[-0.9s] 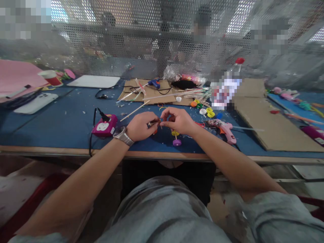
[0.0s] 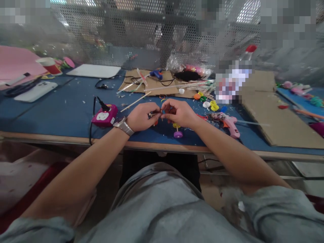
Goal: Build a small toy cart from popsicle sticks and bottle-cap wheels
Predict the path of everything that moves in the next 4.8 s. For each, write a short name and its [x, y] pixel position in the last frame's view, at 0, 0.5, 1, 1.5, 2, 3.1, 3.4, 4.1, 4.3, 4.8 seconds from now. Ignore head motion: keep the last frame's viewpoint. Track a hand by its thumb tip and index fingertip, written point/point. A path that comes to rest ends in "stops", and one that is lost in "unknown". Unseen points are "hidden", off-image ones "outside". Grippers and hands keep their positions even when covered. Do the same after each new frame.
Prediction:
axle with yellow and purple bottle-cap wheels: [177, 130] [177, 130] [177, 130] [177, 130] [177, 130] [177, 130] [177, 130] [177, 130] [176, 130] [171, 123]
right hand: [158, 119]/[162, 111] [159, 120]/[163, 110] [161, 118]/[162, 110] [161, 118]/[162, 109] [161, 118]/[162, 109] [161, 118]/[161, 111] [161, 118]/[161, 111] [177, 130]/[172, 124] [174, 128]/[171, 124] [170, 119]/[167, 117]

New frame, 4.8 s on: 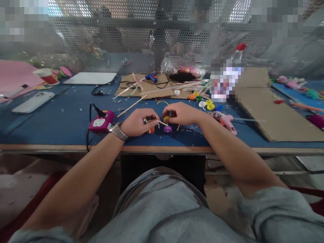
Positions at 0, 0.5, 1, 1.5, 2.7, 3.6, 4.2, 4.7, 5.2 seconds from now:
right hand: [166, 121]/[164, 120] [165, 124]/[163, 122] [163, 123]/[163, 122] [162, 124]/[161, 123] [161, 127]/[163, 127] [164, 119]/[164, 119] [165, 126]/[163, 124] stops

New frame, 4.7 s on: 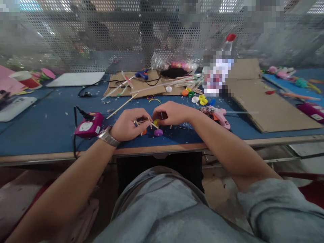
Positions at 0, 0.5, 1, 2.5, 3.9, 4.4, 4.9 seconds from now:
right hand: [158, 124]/[155, 122] [158, 124]/[155, 123] [158, 125]/[155, 123] [155, 125]/[157, 121] [154, 132]/[156, 130] stops

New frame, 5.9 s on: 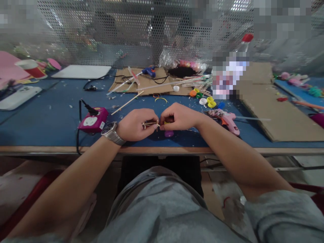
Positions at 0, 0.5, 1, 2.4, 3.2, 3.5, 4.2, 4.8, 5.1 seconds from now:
small wooden stick cart frame: [155, 124] [155, 125] [154, 125] [153, 124] [151, 117] [150, 113] [152, 112] [158, 97] [158, 97]
orange bottle-cap wheel with stick axle: hidden hidden hidden hidden [147, 128] [145, 126] [147, 128] [152, 107] [153, 107]
left hand: [158, 125]/[157, 127] [157, 126]/[157, 127] [156, 125]/[157, 127] [155, 124]/[155, 126] [153, 116]/[152, 118] [151, 112]/[150, 115] [153, 115]/[152, 113] [147, 104]/[145, 106] [152, 110]/[148, 108]
right hand: [160, 130]/[162, 129] [169, 97]/[169, 104] [164, 115]/[166, 117] [159, 117]/[159, 119] [155, 121]/[160, 122] [155, 113]/[158, 117] [150, 119]/[156, 121] [159, 98]/[163, 102] [159, 97]/[163, 102]

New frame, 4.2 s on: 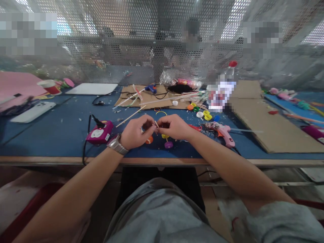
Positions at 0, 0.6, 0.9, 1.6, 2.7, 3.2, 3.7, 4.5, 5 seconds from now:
small wooden stick cart frame: [154, 125] [159, 112] [159, 112] [161, 109] [160, 111] [158, 119] [159, 117] [154, 116] [155, 118]
orange bottle-cap wheel with stick axle: [149, 140] [154, 121] [155, 121] [155, 122] [155, 128] [156, 133] stops
left hand: [155, 127]/[154, 126] [150, 118]/[148, 120] [154, 123]/[151, 121] [154, 125]/[152, 121] [155, 131]/[154, 126] [151, 124]/[153, 112] [154, 124]/[153, 124] stops
right hand: [152, 131]/[158, 132] [160, 113]/[164, 116] [160, 113]/[164, 116] [162, 110]/[165, 114] [162, 111]/[167, 115] [159, 118]/[168, 121] [159, 112]/[163, 119] [159, 120]/[161, 120] [156, 124]/[157, 124]

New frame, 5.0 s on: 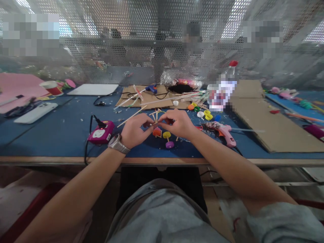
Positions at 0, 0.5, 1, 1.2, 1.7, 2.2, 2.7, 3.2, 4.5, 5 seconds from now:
small wooden stick cart frame: [156, 118] [155, 119] [156, 119] [156, 120] [156, 119] [156, 119] [156, 120] [155, 121] [158, 116] [163, 114]
left hand: [155, 125]/[153, 125] [155, 127]/[153, 128] [155, 128]/[153, 130] [155, 128]/[153, 129] [155, 127]/[152, 130] [156, 127]/[152, 129] [157, 129]/[153, 131] [156, 129]/[151, 131] [157, 124]/[155, 126] [162, 118]/[159, 119]
right hand: [157, 124]/[158, 124] [159, 124]/[159, 126] [161, 125]/[162, 126] [162, 126]/[162, 127] [161, 124]/[162, 126] [160, 126]/[163, 124] [162, 129]/[162, 127] [165, 125]/[167, 125] [162, 120]/[162, 122] [164, 119]/[166, 118]

